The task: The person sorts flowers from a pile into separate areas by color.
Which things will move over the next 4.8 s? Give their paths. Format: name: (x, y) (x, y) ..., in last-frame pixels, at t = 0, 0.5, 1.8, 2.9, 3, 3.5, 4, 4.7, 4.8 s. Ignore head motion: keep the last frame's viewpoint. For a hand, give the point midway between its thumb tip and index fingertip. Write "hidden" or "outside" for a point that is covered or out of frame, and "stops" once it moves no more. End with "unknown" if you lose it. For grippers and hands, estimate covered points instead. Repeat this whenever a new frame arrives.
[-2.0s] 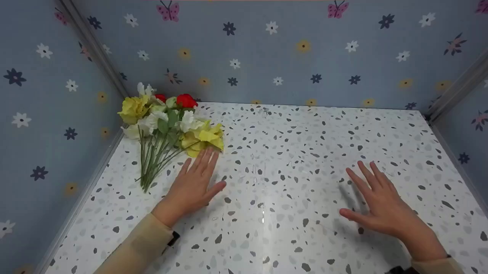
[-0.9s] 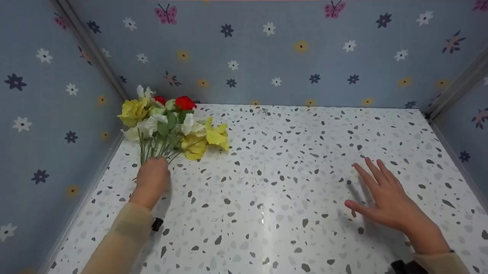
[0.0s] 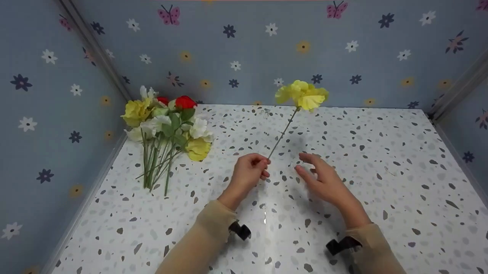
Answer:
yellow flower: (302, 97) (298, 120) (388, 111) (421, 130) stops
red rose with leaves: (178, 119) (178, 119) (178, 119) (178, 119) (178, 119) (176, 103) (232, 105) (296, 129) (298, 131)
left hand: (262, 159) (283, 170) (199, 156) (158, 164) (157, 163) (169, 148) (230, 154) (281, 183) (283, 184)
right hand: (292, 158) (287, 157) (389, 153) (432, 168) (431, 167) (435, 165) unknown

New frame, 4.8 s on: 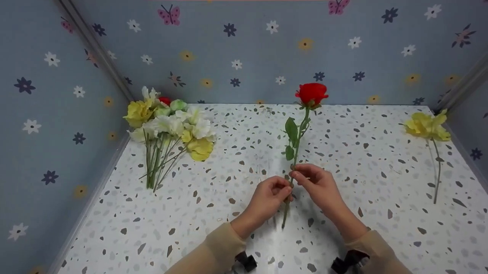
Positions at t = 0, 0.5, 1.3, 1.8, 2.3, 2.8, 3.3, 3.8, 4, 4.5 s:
red rose with leaves: (300, 129) (307, 124) (320, 113) (370, 127) (369, 130) (369, 131) (375, 131) stops
white flower: (202, 128) (202, 128) (202, 128) (202, 128) (202, 128) (202, 128) (202, 127) (200, 121) (199, 115) (194, 99)
left hand: (286, 183) (293, 194) (254, 162) (160, 152) (158, 160) (162, 161) (160, 166) (160, 160) (163, 157) (187, 152)
right hand: (287, 167) (296, 160) (320, 151) (365, 152) (367, 155) (370, 156) (377, 157) (382, 158) (381, 156) (364, 151)

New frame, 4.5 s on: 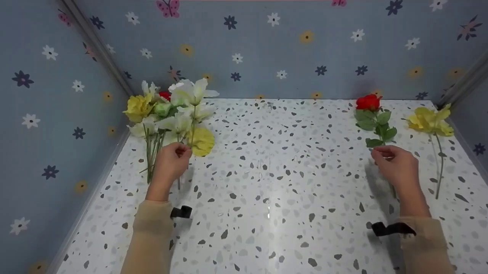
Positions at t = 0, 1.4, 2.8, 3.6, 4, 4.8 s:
white flower: (194, 93) (310, 115) (307, 102) (311, 108) (311, 108) (305, 109)
white flower: (178, 123) (178, 123) (178, 123) (178, 123) (177, 123) (176, 98)
left hand: (187, 147) (289, 185) (165, 147) (160, 159) (174, 163) (187, 140)
right hand: (366, 146) (291, 160) (302, 135) (303, 138) stops

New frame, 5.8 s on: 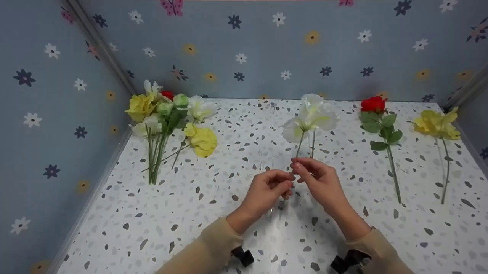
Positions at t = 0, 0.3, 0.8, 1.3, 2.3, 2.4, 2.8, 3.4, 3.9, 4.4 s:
white flower: (307, 120) (315, 117) (326, 109) (324, 99) (315, 99) (312, 100) (309, 100) (310, 102) (312, 101) (312, 98)
yellow flower: (201, 140) (201, 140) (201, 140) (201, 140) (201, 140) (201, 140) (201, 140) (200, 115) (199, 96) (213, 93)
left hand: (287, 177) (290, 184) (289, 185) (285, 181) (161, 146) (159, 148) (154, 158) (165, 146) (183, 138) (207, 137)
right hand: (288, 161) (292, 160) (295, 159) (297, 155) (314, 132) (313, 133) (309, 136) (307, 139) (305, 140) (305, 143)

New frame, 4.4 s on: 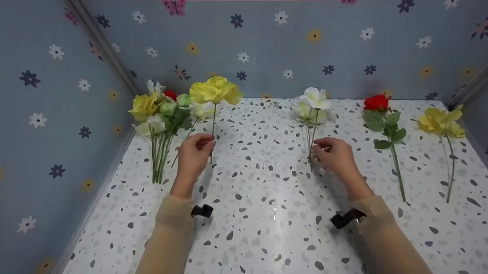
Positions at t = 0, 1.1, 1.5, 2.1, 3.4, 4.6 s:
yellow flower: (216, 92) (306, 124) (320, 117) (307, 113) (456, 99) (441, 115)
left hand: (210, 137) (290, 176) (290, 182) (289, 182) (163, 146) (168, 153)
right hand: (308, 141) (288, 158) (296, 152) (289, 158) (438, 134) (439, 149)

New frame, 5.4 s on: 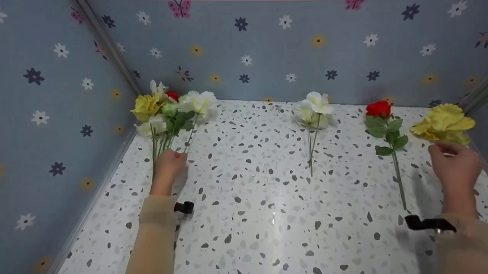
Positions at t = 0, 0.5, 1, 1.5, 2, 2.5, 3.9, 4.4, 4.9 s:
white flower: (198, 104) (229, 90) (295, 101) (309, 101) (303, 103) (323, 107) (314, 111) (294, 120) (299, 119)
left hand: (177, 155) (218, 149) (275, 173) (284, 179) (287, 182) (268, 168) (159, 157) (157, 162) (161, 160)
right hand: (429, 142) (339, 142) (291, 152) (287, 154) (286, 155) (309, 151) (306, 149) (303, 152) (304, 157)

